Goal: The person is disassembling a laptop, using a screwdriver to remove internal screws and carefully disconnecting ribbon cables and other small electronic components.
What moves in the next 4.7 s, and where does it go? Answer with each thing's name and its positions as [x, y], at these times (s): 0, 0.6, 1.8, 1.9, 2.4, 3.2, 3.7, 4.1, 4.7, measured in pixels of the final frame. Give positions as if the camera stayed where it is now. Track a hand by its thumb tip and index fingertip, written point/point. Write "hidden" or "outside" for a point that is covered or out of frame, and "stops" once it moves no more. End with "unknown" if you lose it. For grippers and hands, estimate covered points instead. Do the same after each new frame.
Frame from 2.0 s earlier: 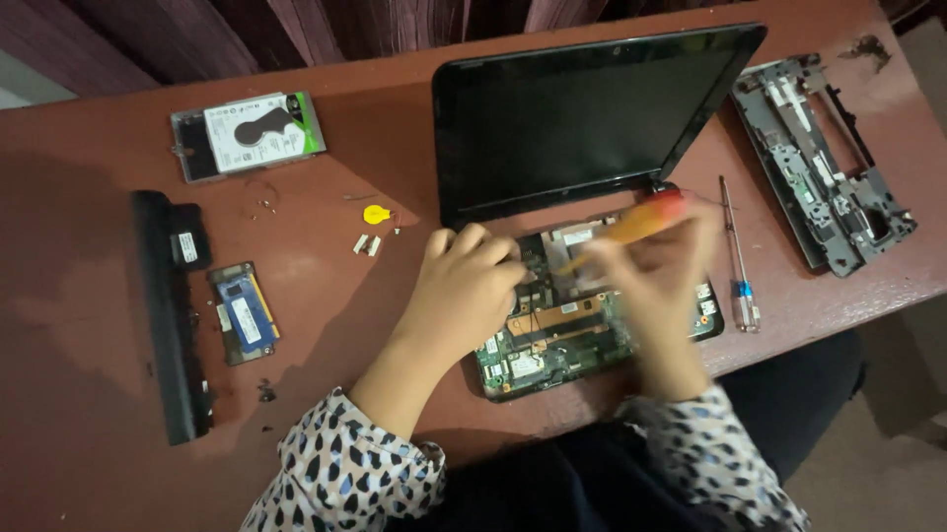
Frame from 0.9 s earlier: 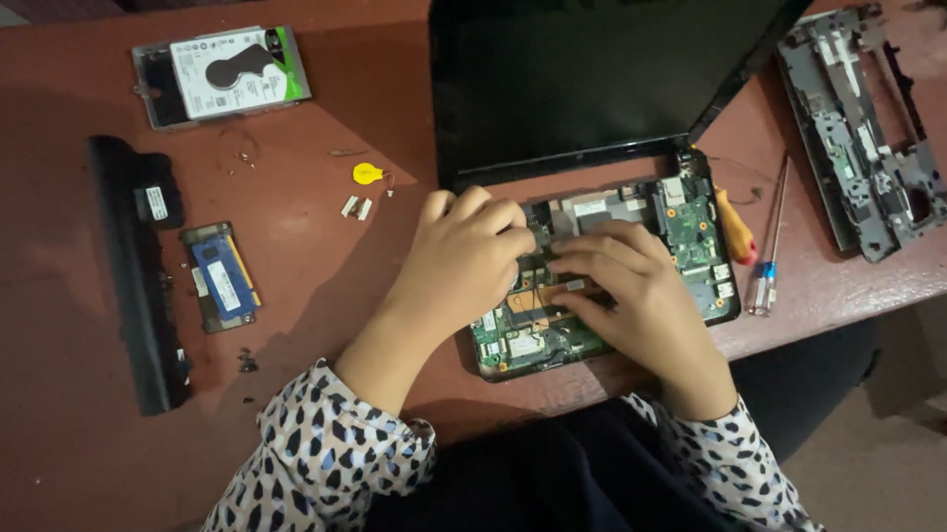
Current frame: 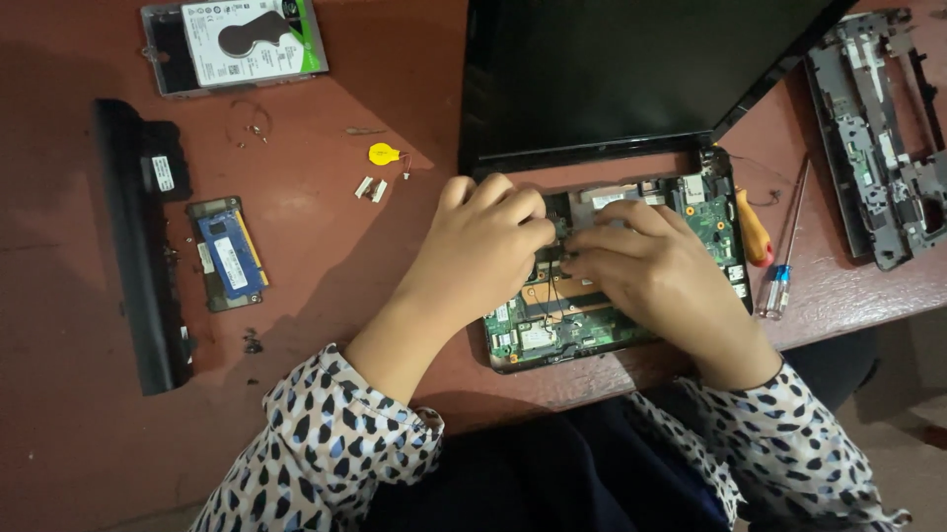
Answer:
left hand: [524, 234]/[532, 242] [520, 240]/[532, 242] [549, 237]/[539, 267] [551, 239]/[537, 267] [549, 240]/[550, 261] [529, 203]/[535, 227] [538, 224]/[545, 239] [540, 230]/[539, 247] [559, 263]/[547, 255]
right hand: [584, 260]/[577, 270] [580, 265]/[585, 268] [617, 294]/[587, 288] [613, 292]/[581, 282] [601, 270]/[594, 256] [604, 278]/[578, 274] [595, 275]/[577, 267] [571, 276]/[570, 247] [569, 273]/[572, 249]

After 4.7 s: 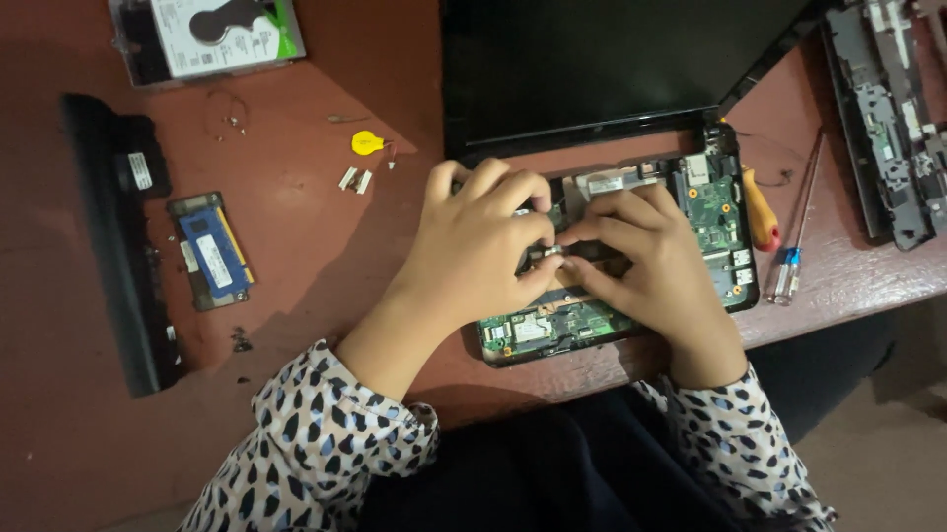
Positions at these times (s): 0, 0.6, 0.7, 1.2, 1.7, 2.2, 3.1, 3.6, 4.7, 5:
left hand: [550, 255]/[537, 246] [540, 254]/[548, 243] [542, 248]/[546, 245] [549, 241]/[544, 249] [543, 249]/[542, 238] [546, 250]/[538, 246] [542, 249]/[529, 254] [546, 250]/[538, 249] [548, 236]/[548, 256] [547, 235]/[547, 253]
right hand: [561, 264]/[564, 239] [564, 260]/[571, 237] [566, 261]/[574, 238] [564, 259]/[573, 234] [564, 263]/[570, 237] [563, 261]/[573, 236] [562, 265]/[572, 251] [571, 258]/[576, 258] [824, 261]/[793, 243] [822, 255]/[799, 248]

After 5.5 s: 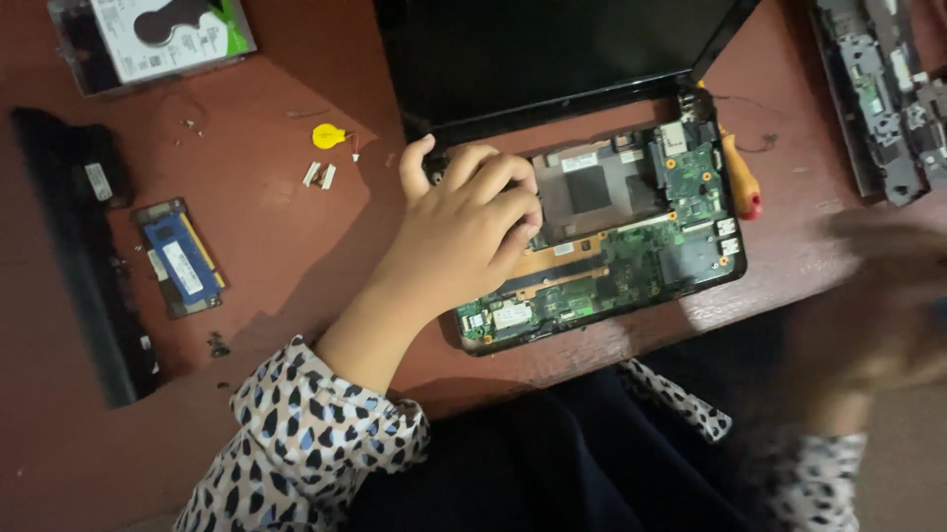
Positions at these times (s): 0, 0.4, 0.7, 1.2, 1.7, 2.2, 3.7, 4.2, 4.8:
long screwdriver with clear and blue handle: [757, 238] [697, 294] [688, 283] [693, 255] [697, 251] [700, 243] [683, 225] [674, 223] [668, 211]
left hand: [522, 217]/[521, 234] [521, 225]/[522, 232] [523, 228]/[521, 233] [518, 221]/[520, 222] [527, 239]/[515, 231] stops
right hand: [914, 259]/[870, 245] [679, 284]/[709, 287] [667, 274]/[698, 281] [687, 245]/[707, 254] [687, 243]/[705, 251] [691, 235]/[707, 241] [674, 237]/[705, 216] [694, 237]/[708, 211] [644, 220]/[644, 210]

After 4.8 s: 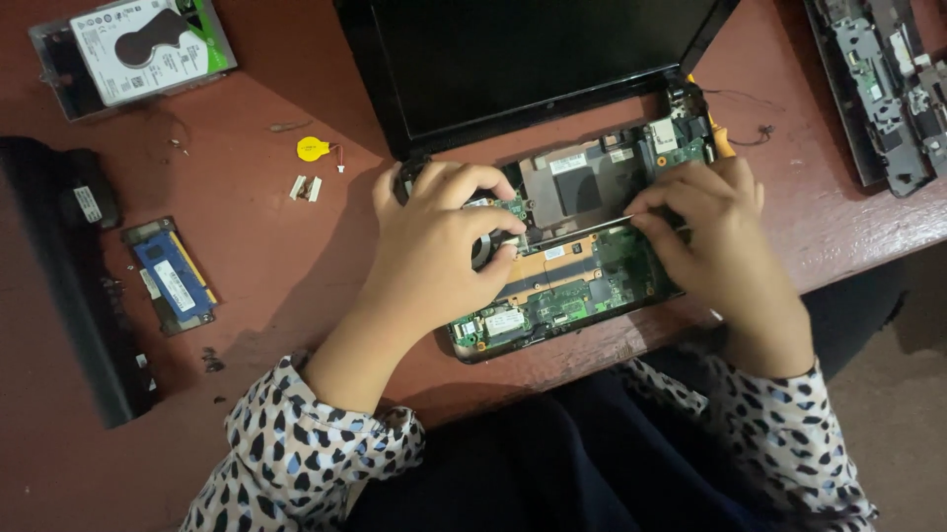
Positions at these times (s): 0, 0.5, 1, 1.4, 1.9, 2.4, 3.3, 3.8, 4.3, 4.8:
long screwdriver with clear and blue handle: [658, 211] [656, 216] [656, 217] [656, 216] [660, 221] [666, 228] [656, 229] [656, 228] [659, 229] [694, 225]
left hand: [509, 246]/[515, 241] [521, 252]/[512, 234] [522, 244]/[513, 241] [518, 242]/[499, 249] [517, 233]/[502, 251] [519, 229]/[499, 255] [514, 247]/[516, 247] [517, 245]/[520, 248] [522, 243]/[518, 246] [520, 229]/[523, 250]
right hand: [637, 219]/[637, 209] [641, 215]/[636, 217] [641, 213]/[640, 216] [643, 214]/[639, 216] [651, 218]/[647, 219] [657, 228]/[655, 229] [648, 232]/[644, 232] [648, 233]/[646, 231] [650, 231]/[649, 233] [690, 230]/[691, 231]

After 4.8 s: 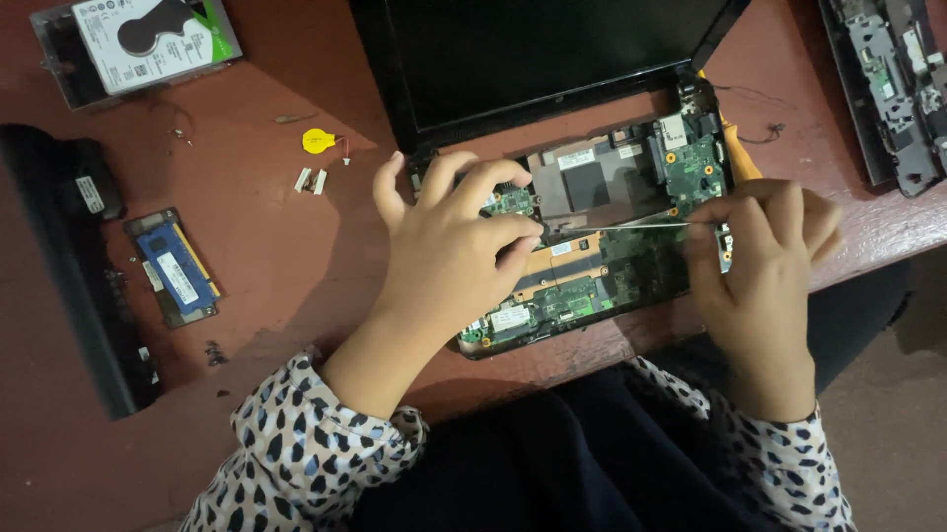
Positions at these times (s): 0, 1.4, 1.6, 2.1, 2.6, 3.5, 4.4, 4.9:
long screwdriver with clear and blue handle: [701, 223] [695, 240] [700, 242] [681, 237] [669, 230] [699, 233] [680, 238] [689, 237]
right hand: [698, 229]/[698, 230] [694, 242]/[685, 250] [699, 242]/[686, 251] [680, 240]/[675, 241] [663, 232]/[653, 232] [691, 230]/[682, 231] [663, 235]/[663, 232] [678, 228]/[675, 235]

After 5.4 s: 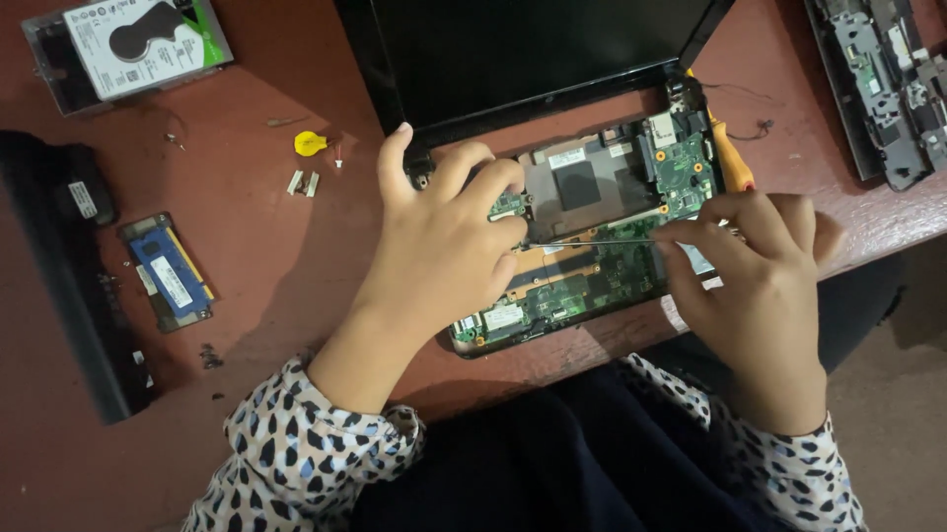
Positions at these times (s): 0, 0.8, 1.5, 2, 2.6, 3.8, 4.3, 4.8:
long screwdriver with clear and blue handle: [678, 239] [790, 216] [799, 179] stops
left hand: [504, 227]/[507, 240] [492, 215]/[508, 234] [491, 221]/[508, 234] [483, 206]/[500, 228] [488, 201]/[502, 223] [516, 219]/[510, 205] stops
right hand: [670, 231]/[663, 238] [793, 215]/[788, 209] [805, 189]/[812, 171] [565, 261]/[528, 250] [563, 267]/[527, 243] [564, 283]/[532, 243] stops

